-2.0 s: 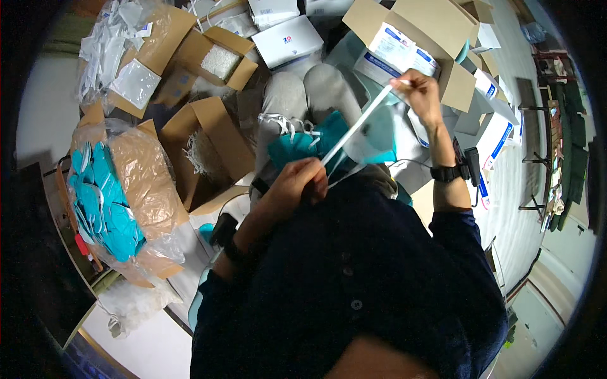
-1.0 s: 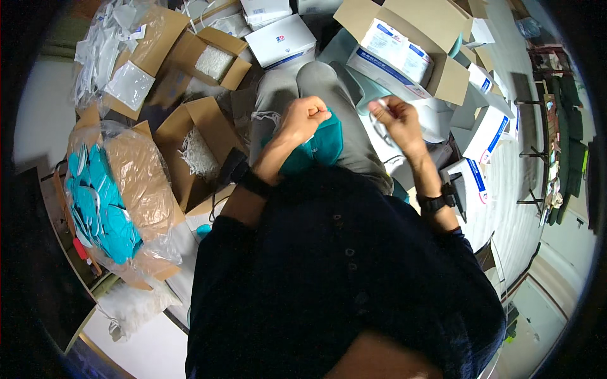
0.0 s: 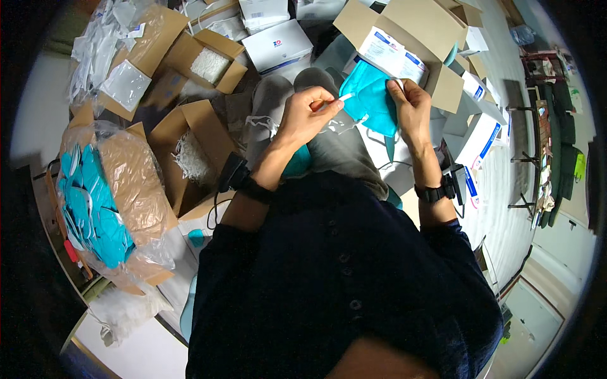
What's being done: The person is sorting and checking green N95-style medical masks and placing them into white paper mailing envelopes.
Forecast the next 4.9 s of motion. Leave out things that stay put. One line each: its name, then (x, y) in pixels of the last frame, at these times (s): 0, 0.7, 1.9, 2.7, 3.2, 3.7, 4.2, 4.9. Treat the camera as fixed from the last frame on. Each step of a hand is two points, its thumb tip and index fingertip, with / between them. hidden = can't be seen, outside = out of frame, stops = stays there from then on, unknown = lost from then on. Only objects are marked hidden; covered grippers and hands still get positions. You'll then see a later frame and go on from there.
teal folded mask: (390, 144) (391, 131) (365, 130) (357, 128) (344, 132) (354, 141) hidden hidden
teal folded mask: (370, 98) (388, 85) (345, 107) (337, 111) (331, 114) (325, 136) hidden hidden
teal folded mask: (297, 160) (297, 160) (297, 160) (291, 153) (284, 124) (328, 87) (348, 92) (369, 82)
left hand: (341, 106)/(335, 106) (328, 130)/(323, 146) (324, 116)/(326, 133) (265, 137)/(279, 141) (252, 131)/(257, 146) (294, 125)/(301, 122) (329, 120)/(327, 114) (258, 143)/(268, 146)
right hand: (390, 82)/(388, 88) (402, 74)/(399, 81) (337, 90)/(348, 94) (376, 82)/(367, 94) (342, 119)/(357, 127) (339, 89)/(335, 88) (361, 80)/(353, 83) (375, 79)/(371, 83)

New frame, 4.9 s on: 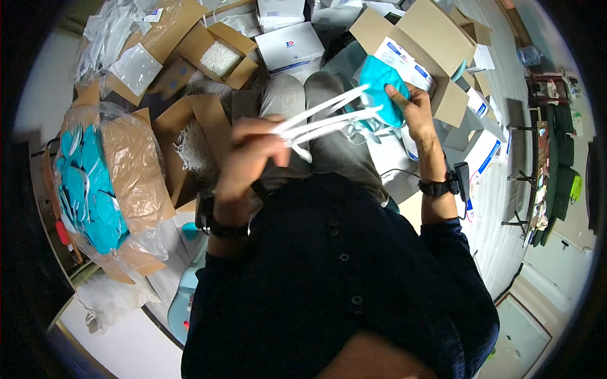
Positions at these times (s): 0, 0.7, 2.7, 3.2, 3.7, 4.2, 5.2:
teal folded mask: (383, 90) (389, 117) (324, 115) (309, 101) (296, 119) (311, 144) (315, 92)
left hand: (273, 137)/(282, 141) (303, 112)/(314, 133) (302, 131)/(311, 145) (195, 54)/(212, 55) (208, 66)/(218, 68) (310, 133)/(293, 125) (312, 110)/(301, 94)
right hand: (387, 88)/(383, 92) (329, 122)/(326, 93) (361, 81)/(353, 74) (357, 91)/(349, 86) (329, 123)/(320, 124) (301, 204)/(295, 201) (334, 98)/(336, 109)

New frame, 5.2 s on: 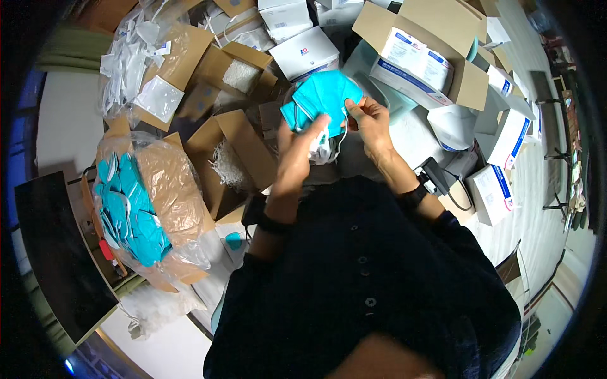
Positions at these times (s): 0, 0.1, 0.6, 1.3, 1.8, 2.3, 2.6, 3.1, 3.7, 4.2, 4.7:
teal folded mask: (322, 99) (320, 105) (332, 119) (319, 113) (326, 130) (342, 121) (323, 117) (324, 127) (234, 117) (286, 154) (296, 159)
bunch of white elastic straps: hidden hidden (370, 136) (338, 128) (387, 114) (371, 109) (351, 114) (374, 105) (365, 142) (324, 130) (328, 132)
left hand: (323, 118)/(311, 103) (331, 124)/(318, 110) (332, 138)/(326, 127) (313, 127)/(318, 124) (315, 142)/(319, 146) (326, 149)/(291, 124) (325, 137)/(321, 130) (311, 135)/(307, 139) (222, 132)/(222, 135) (297, 117)/(289, 120) (297, 126)/(293, 125)
right hand: (345, 101)/(350, 111) (339, 107)/(341, 113) (371, 97)/(372, 97) (328, 138)/(330, 139) (375, 89)/(376, 96) (355, 107)/(359, 110) (332, 111)/(335, 124) (363, 91)/(364, 92) (359, 130)/(361, 130) (318, 137)/(322, 132) (314, 144)/(326, 142)

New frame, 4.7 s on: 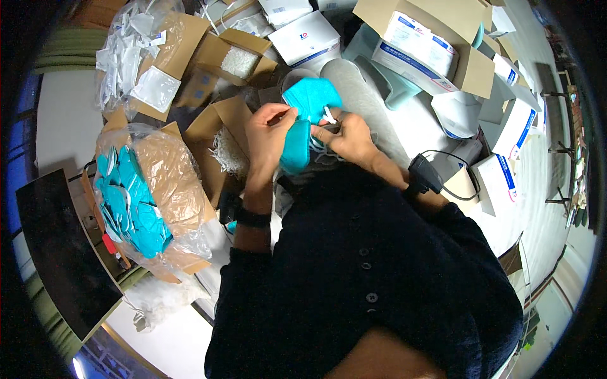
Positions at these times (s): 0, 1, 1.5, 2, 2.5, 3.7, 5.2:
teal folded mask: (296, 145) (287, 139) (310, 150) (314, 160) (291, 183) (300, 161) (289, 160)
bunch of white elastic straps: (328, 117) (361, 102) (331, 111) (340, 104) (343, 100) (319, 133) (331, 116)
left hand: (296, 112)/(292, 110) (260, 109)/(264, 108) (288, 111)/(290, 105) (292, 123)/(293, 120) (289, 142)/(303, 137) (282, 127)/(278, 125) (265, 120)/(270, 121)
right hand: (314, 129)/(326, 128) (352, 86)/(353, 90) (316, 115)/(319, 112) (333, 99)/(338, 99) (322, 97)/(324, 101) (302, 141)/(308, 139) (332, 98)/(331, 101)

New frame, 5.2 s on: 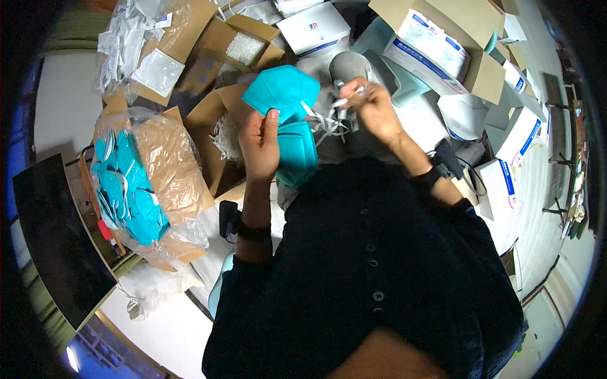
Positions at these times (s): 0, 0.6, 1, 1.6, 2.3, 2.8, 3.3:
teal folded mask: (297, 152) (315, 164) (292, 177) (314, 170) (311, 148) (319, 158) (288, 134)
left hand: (274, 109)/(279, 110) (296, 129)/(290, 120) (299, 136)/(319, 143) (315, 127)/(313, 130) (291, 108)/(290, 107) (298, 119)/(302, 122) (263, 124)/(273, 123)
right hand: (344, 90)/(342, 94) (338, 102)/(339, 105) (334, 100)/(332, 97) (321, 125)/(319, 114) (317, 119)/(316, 116) (315, 139)/(315, 132) (297, 143)/(298, 136)

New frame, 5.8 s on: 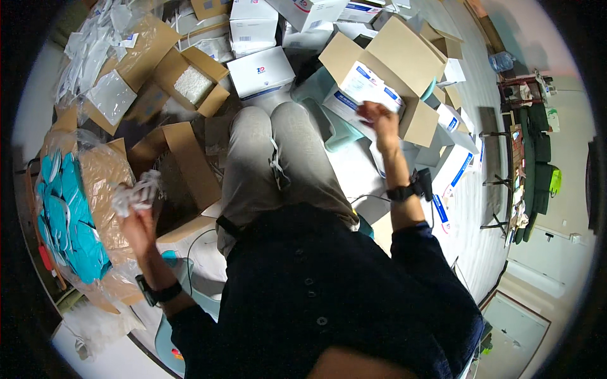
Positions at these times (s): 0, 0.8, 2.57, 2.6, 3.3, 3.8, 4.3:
bunch of white elastic straps: (138, 193) (290, 183) hidden hidden hidden hidden hidden
stack of white and blue mask packets: (365, 87) (362, 85) (285, 183) (286, 184) (289, 191) (386, 104) (378, 99)
left hand: (131, 201)/(126, 189) (285, 191)/(287, 183) (281, 161)/(276, 148) (282, 161)/(278, 148) (283, 158)/(281, 155) (283, 163)/(287, 147) (285, 180)/(294, 161)
right hand: (369, 106)/(363, 105) (375, 86)/(380, 85) (304, 161)/(313, 142) (304, 161)/(311, 143) (307, 173)/(305, 164) (415, 115)/(416, 108) (317, 160)/(320, 150)

